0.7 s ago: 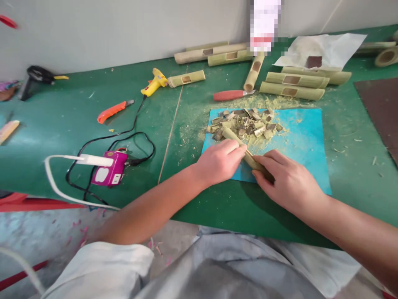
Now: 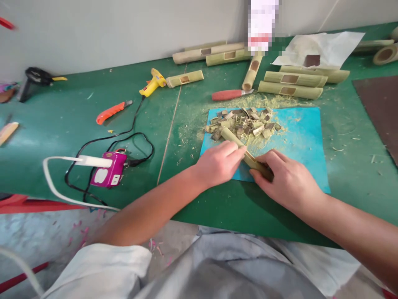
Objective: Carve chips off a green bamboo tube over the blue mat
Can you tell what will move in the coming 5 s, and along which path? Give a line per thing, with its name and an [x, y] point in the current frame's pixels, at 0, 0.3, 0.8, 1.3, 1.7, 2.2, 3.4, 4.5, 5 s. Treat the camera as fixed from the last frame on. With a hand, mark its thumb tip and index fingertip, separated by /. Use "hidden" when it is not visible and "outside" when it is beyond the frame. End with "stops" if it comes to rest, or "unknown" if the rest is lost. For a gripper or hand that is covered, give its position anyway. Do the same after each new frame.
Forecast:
left hand: [237, 147]/[239, 143] [244, 153]/[244, 148] [242, 150]/[242, 145] [241, 152]/[242, 147] [242, 154]/[244, 148] [242, 152]/[242, 148] [240, 149]/[241, 147] [241, 153]/[242, 150] [242, 154]/[243, 150]

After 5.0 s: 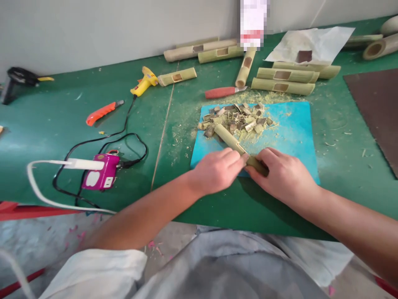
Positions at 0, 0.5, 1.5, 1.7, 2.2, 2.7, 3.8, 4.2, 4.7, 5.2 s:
left hand: [237, 153]/[239, 148] [235, 149]/[238, 145] [231, 145]/[234, 142] [230, 143]/[233, 141] [229, 141]/[231, 138] [227, 139]/[228, 137] [226, 135]/[230, 132] [234, 141]/[236, 136] [230, 139]/[232, 135] [227, 139]/[230, 134]

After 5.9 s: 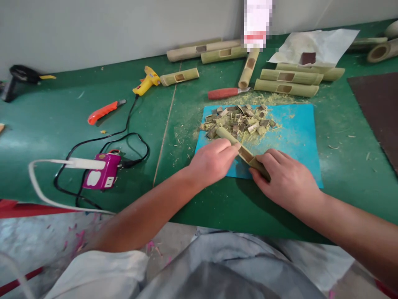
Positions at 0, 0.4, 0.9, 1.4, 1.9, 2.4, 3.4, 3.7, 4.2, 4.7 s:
left hand: [233, 148]/[236, 143] [234, 150]/[237, 143] [235, 149]/[241, 142] [235, 151]/[242, 143] [236, 150]/[243, 143] [236, 149]/[243, 142] [228, 138]/[234, 131] [220, 134]/[226, 129] [213, 128]/[220, 125] [215, 129]/[221, 126]
right hand: [254, 167]/[261, 169] [254, 167]/[260, 168] [254, 166]/[260, 169] [255, 166]/[260, 169] [257, 167]/[259, 170] [254, 167]/[258, 170] [254, 167]/[258, 167] [258, 164]/[260, 162] [259, 164]/[259, 155] [254, 169]/[257, 156]

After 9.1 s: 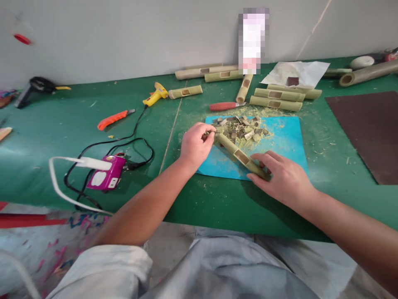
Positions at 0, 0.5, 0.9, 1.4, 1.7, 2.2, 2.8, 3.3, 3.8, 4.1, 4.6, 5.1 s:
small dark piece of sandpaper: [211, 132] [216, 140] [215, 138] [215, 140] hidden hidden hidden hidden hidden hidden hidden hidden
left hand: [211, 134]/[215, 133] [219, 140]/[223, 137] [217, 139]/[222, 135] [218, 144]/[222, 135] [218, 138]/[223, 134] [219, 136]/[224, 134] [219, 136]/[225, 133] [214, 137]/[220, 134] [218, 138]/[223, 135] stops

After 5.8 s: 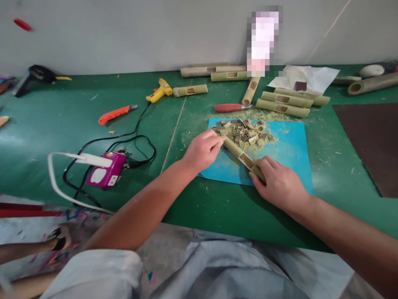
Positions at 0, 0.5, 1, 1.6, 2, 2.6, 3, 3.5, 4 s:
green bamboo tube with rectangular slot: [244, 159] [244, 160] [243, 159] [250, 162] [252, 162] [254, 155] [255, 154] [255, 156] [249, 160]
small dark piece of sandpaper: hidden hidden hidden [219, 133] [223, 142] [221, 140] [222, 138] [226, 143] [234, 153]
left hand: [224, 139]/[229, 138] [223, 141]/[228, 138] [222, 139]/[226, 142] [219, 136]/[224, 132] [225, 144]/[229, 140] [220, 140]/[226, 139] [221, 140]/[226, 139] [227, 145]/[231, 141] [237, 152]/[240, 149]
right hand: [253, 172]/[255, 167] [253, 172]/[254, 168] [252, 173]/[253, 167] [262, 171]/[259, 161] [267, 167]/[261, 158] [268, 163]/[263, 153] [268, 163]/[264, 154] [264, 165]/[262, 158] [256, 171]/[259, 169]

